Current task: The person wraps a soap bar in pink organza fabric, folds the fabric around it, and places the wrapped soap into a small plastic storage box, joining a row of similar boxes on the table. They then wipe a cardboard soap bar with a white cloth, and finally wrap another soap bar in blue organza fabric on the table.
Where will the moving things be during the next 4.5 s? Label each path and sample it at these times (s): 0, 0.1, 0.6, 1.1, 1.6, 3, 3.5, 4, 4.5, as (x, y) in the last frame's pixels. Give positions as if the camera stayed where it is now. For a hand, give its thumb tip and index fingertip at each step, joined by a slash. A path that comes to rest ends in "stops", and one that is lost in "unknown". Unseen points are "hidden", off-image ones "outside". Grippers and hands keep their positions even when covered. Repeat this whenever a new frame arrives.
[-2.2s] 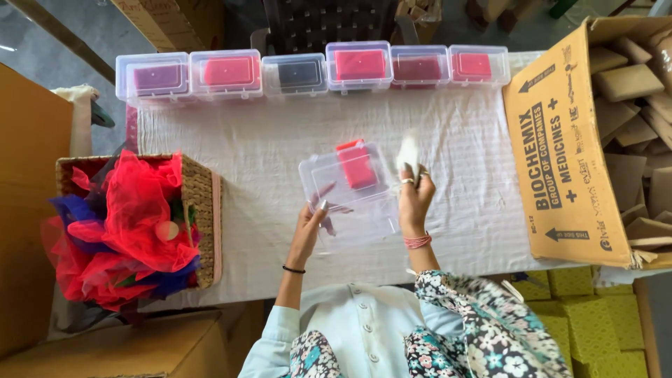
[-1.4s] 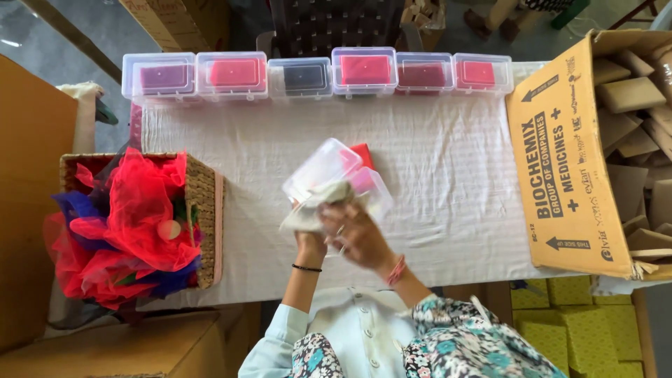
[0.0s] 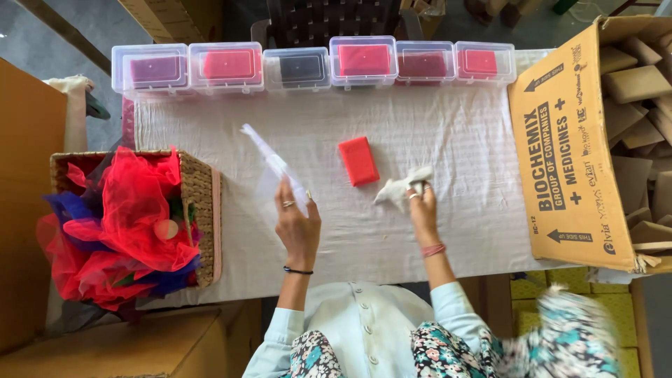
clear plastic hinged box: (281, 178) (284, 198) (294, 198) (282, 187) (282, 187) (352, 181) stops
soap bar wrapped in pink-red fabric: (358, 162) (358, 162) (358, 162) (362, 164) (356, 180) (360, 203) (349, 201) (354, 199) (348, 197)
white cloth: (401, 188) (427, 176) stops
left hand: (304, 196)/(282, 177) (312, 201)/(297, 177) (333, 199)/(298, 182) (359, 162)/(351, 142) (343, 183)/(339, 171) (326, 207)/(320, 198) (345, 216)/(324, 198) (354, 220)/(337, 196) (362, 231)/(342, 196)
right hand: (409, 187)/(409, 181) (416, 181)/(424, 171) (373, 203)/(380, 193) (367, 182)/(366, 181) (374, 198)/(380, 182) (370, 200)/(369, 195) (360, 201)/(377, 179) (384, 204)/(385, 188) (363, 197)/(362, 190)

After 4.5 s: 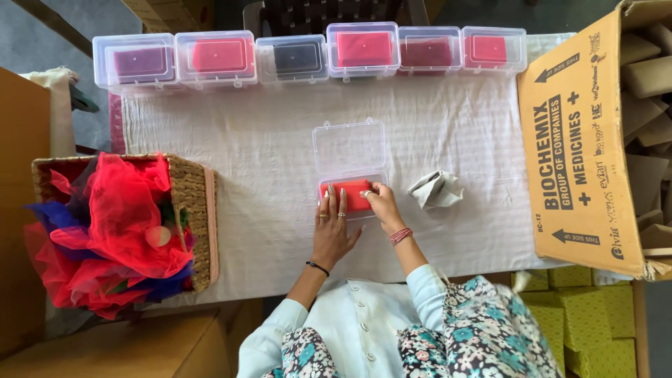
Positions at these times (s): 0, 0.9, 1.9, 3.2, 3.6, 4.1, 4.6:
clear plastic hinged box: (352, 178) (351, 179) (356, 195) (419, 126) (492, 39) (501, 25) (497, 25)
soap bar wrapped in pink-red fabric: (349, 195) (346, 197) (352, 194) (414, 128) (490, 42) (499, 31) (495, 29)
left hand: (362, 228)/(342, 192) (358, 228)/(344, 193) (332, 221)/(308, 205) (351, 222)/(336, 195) (345, 222)/(336, 200) stops
right hand: (364, 191)/(363, 183) (364, 198)/(363, 186) (396, 185)/(389, 173) (420, 166)/(416, 150) (482, 86)/(487, 63) (495, 74)/(499, 54) (480, 79)/(491, 52)

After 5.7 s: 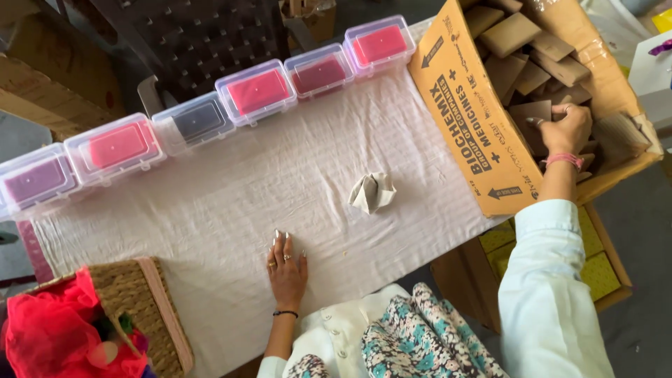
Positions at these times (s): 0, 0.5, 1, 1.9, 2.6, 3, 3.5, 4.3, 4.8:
white cloth: (372, 193) (372, 193) (372, 193) (283, 171) (273, 178) (271, 174) (288, 158) (324, 182) (275, 197)
brown cardboard soap bar: (531, 116) (573, 111) (303, 195) hidden hidden hidden (292, 188) (270, 192) (270, 182)
brown cardboard soap bar: hidden (559, 120) (279, 217) hidden hidden hidden hidden (281, 237) (281, 237)
left hand: (302, 253)/(288, 237) (306, 253)/(292, 236) (291, 246)/(263, 234) (274, 194)/(285, 171) (270, 203)/(280, 182) (275, 199)/(292, 180) (276, 198)/(288, 184) (263, 203)/(263, 189) (267, 199)/(282, 179)
right hand: (531, 121)/(551, 113) (553, 127)/(577, 123) (309, 185)/(312, 173) (277, 198)/(260, 180) (280, 208)/(260, 185) (279, 206)/(253, 182) (300, 172)/(291, 151) (333, 158)/(332, 156) (281, 215)/(266, 184)

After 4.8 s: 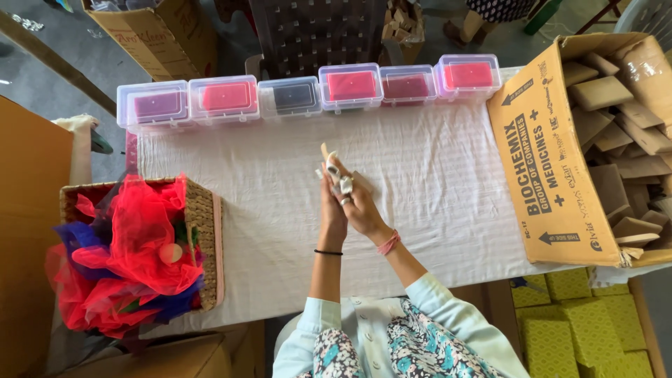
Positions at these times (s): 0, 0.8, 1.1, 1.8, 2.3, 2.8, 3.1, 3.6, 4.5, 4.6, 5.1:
white cloth: (337, 173) (351, 155) (353, 151) (333, 176) (331, 179) (345, 149) (332, 163) (335, 160) (351, 155) (346, 163) (343, 172)
brown cardboard soap bar: (329, 164) (346, 179) (346, 183) (332, 180) (328, 175) (344, 182) (331, 184) (331, 174) (335, 175) (330, 177) (320, 173)
left hand: (323, 177)/(338, 165) (327, 176)/(351, 162) (332, 176)/(351, 165) (317, 186)/(334, 172) (317, 186)/(328, 179) (327, 177)/(343, 165) (318, 181)/(332, 167) (316, 176)/(333, 162) (322, 171)/(329, 164) (317, 175)/(298, 165) (312, 175)/(295, 158)
right hand: (337, 190)/(333, 159) (362, 171)/(352, 146) (352, 170)/(344, 152) (340, 200)/(325, 186) (345, 205)/(325, 193) (355, 165)/(344, 145) (338, 184)/(331, 164) (342, 183)/(335, 151) (357, 170)/(352, 162) (354, 184)/(351, 166) (353, 182)/(348, 159)

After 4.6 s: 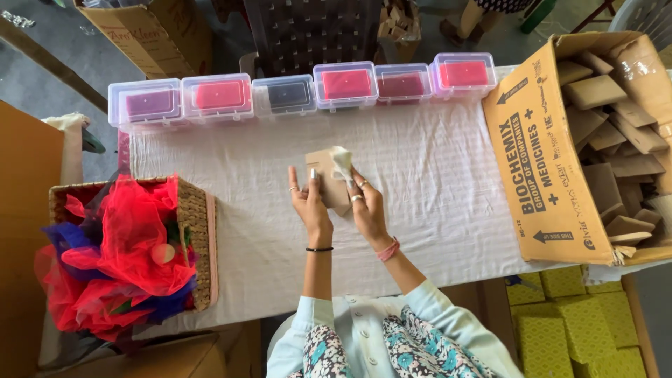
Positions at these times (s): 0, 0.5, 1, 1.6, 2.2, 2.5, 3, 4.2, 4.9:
white cloth: (342, 164) (340, 172) (316, 200) (323, 174) (336, 153) (354, 151) (353, 164) (344, 174) (340, 163)
brown cardboard soap bar: (327, 177) (317, 173) (305, 176) (321, 168) (343, 184) (349, 183) (338, 181) (322, 178) (328, 183)
left hand: (314, 176)/(295, 166) (309, 176)/(291, 159) (297, 185)/(283, 169) (307, 176)/(328, 160) (328, 178)/(347, 172) (330, 176)/(349, 177) (320, 176)/(336, 172) (319, 182)/(322, 175) (327, 178)/(345, 170)
right hand: (350, 184)/(348, 166) (350, 183)/(344, 159) (337, 217)/(318, 199) (331, 195)/(318, 173) (356, 169)/(342, 146) (368, 157)/(355, 138) (363, 177)/(348, 154) (344, 206)/(327, 193) (327, 190)/(320, 167)

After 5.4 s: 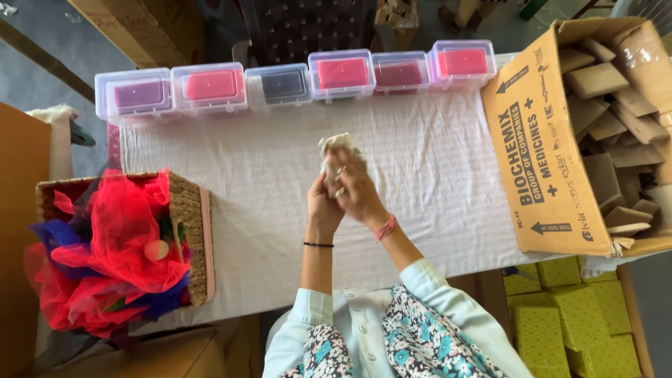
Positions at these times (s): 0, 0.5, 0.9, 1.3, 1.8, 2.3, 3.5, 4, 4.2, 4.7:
white cloth: (336, 150) (336, 160) (359, 153) (348, 170) (318, 166) (310, 171) (331, 150) (346, 200) (370, 203) (376, 201)
brown cardboard soap bar: (332, 181) (339, 181) (344, 182) (328, 172) (314, 171) hidden hidden (302, 187) (282, 200) (277, 205)
left hand: (322, 172)/(338, 160) (316, 174)/(332, 166) (326, 173)/(338, 173) (309, 169)/(309, 153) (303, 174)/(320, 164) (303, 175)/(316, 159) (315, 168)/(345, 160) (295, 179)/(300, 174) (281, 194)/(277, 190) (360, 192)/(361, 185)
right hand: (331, 178)/(329, 153) (317, 192)/(315, 160) (363, 146)/(358, 149) (347, 188)/(345, 170) (313, 209)/(311, 182) (321, 207)/(312, 183) (337, 177)/(340, 147) (358, 207)/(351, 192) (387, 190)/(377, 187) (388, 194)/(378, 188)

